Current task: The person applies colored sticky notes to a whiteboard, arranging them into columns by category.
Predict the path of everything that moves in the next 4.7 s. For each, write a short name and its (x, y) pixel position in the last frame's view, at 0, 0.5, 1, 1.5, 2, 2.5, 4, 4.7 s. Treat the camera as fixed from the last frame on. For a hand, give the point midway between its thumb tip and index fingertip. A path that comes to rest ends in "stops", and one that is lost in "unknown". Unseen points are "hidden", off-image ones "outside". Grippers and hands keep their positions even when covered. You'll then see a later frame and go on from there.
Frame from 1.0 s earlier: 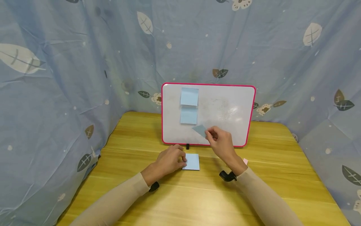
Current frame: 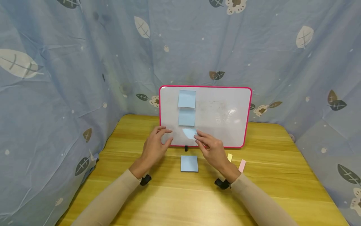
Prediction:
left hand: (171, 136) (169, 127) (171, 122) (172, 119) stops
right hand: (194, 140) (190, 141) (187, 139) (186, 140) (186, 140) (186, 140) (180, 145) (180, 146)

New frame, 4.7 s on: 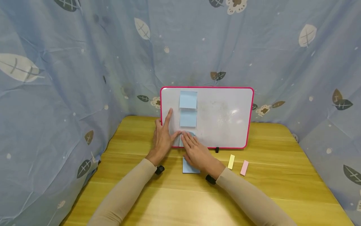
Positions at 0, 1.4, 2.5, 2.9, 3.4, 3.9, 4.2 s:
left hand: (174, 120) (175, 120) (186, 133) (199, 141) (214, 155) (223, 163) (223, 167)
right hand: (181, 147) (196, 147) (220, 144) (227, 147) (229, 156) (229, 165) (225, 167)

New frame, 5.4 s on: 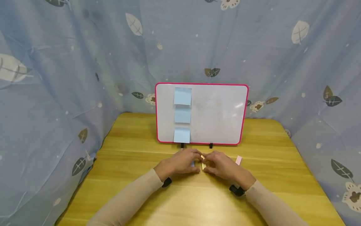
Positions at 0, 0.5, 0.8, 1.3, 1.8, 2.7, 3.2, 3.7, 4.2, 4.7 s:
yellow sticky note strip: hidden hidden (205, 158) (205, 154) (206, 150) (207, 114) (205, 99) (203, 96) stops
left hand: (200, 167) (202, 165) (202, 164) (202, 161) (205, 165) (204, 147) (197, 111) (196, 91) (198, 88) (200, 87)
right hand: (202, 167) (202, 162) (204, 158) (207, 149) (208, 143) (211, 115) (205, 105) (202, 101) stops

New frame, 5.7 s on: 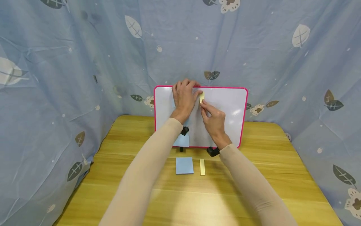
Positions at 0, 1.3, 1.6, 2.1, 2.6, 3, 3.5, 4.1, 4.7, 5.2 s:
left hand: (200, 89) (197, 127) (197, 139) (196, 154) (195, 163) (195, 168) (198, 171) (199, 172) stops
right hand: (200, 105) (203, 129) (205, 141) (202, 157) (201, 166) (200, 172) (201, 173) (201, 174) (201, 171) (202, 165)

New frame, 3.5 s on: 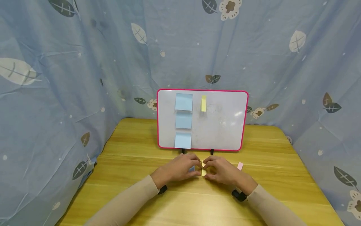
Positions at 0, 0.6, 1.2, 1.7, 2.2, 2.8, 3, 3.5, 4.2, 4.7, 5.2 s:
yellow sticky note strip: hidden hidden hidden (204, 165) (206, 159) (206, 156) (207, 155) (211, 144) (212, 133) (212, 123) (207, 121)
left hand: (200, 172) (201, 173) (202, 173) (202, 171) (203, 168) (204, 172) (204, 172) (204, 173) (205, 162) (198, 123) (195, 99)
right hand: (203, 174) (202, 175) (203, 172) (204, 165) (207, 157) (207, 152) (208, 152) (214, 143) (215, 134) (214, 130) (208, 128)

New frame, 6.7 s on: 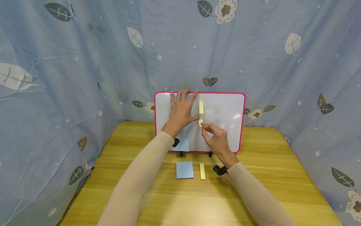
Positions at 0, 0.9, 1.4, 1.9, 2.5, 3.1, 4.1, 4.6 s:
left hand: (197, 104) (199, 105) (200, 104) (199, 103) (196, 109) (196, 134) (197, 173) (196, 175)
right hand: (201, 129) (201, 129) (200, 130) (200, 131) (201, 135) (203, 147) (200, 176) (200, 175)

